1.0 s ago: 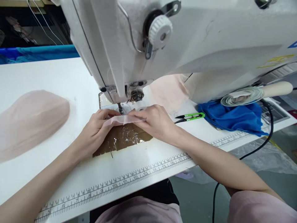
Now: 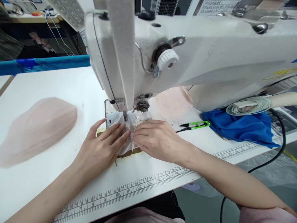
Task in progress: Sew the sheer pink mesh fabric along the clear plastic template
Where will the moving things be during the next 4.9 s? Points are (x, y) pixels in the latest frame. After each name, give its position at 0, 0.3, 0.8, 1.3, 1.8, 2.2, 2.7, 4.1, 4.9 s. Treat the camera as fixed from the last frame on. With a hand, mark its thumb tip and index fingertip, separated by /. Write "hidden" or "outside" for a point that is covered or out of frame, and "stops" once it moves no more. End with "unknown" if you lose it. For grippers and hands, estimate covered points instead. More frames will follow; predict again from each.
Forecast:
sheer pink mesh fabric piece: (128, 132) (128, 130) (127, 126) (126, 122) (124, 118) (123, 118) (122, 117) (111, 118) (117, 148)
left hand: (122, 140)/(131, 131) (122, 139)/(130, 129) (118, 136)/(127, 128) (121, 140)/(128, 130) (121, 135)/(126, 123) (120, 136)/(126, 126) (121, 138)/(123, 127) (127, 158)/(143, 154) (118, 141)/(117, 132)
right hand: (137, 137)/(136, 143) (136, 133)/(134, 137) (136, 130)/(132, 134) (134, 129)/(130, 131) (136, 121)/(132, 126) (136, 126)/(130, 126) (139, 126)/(131, 129) (145, 118)/(137, 118) (136, 122)/(134, 123)

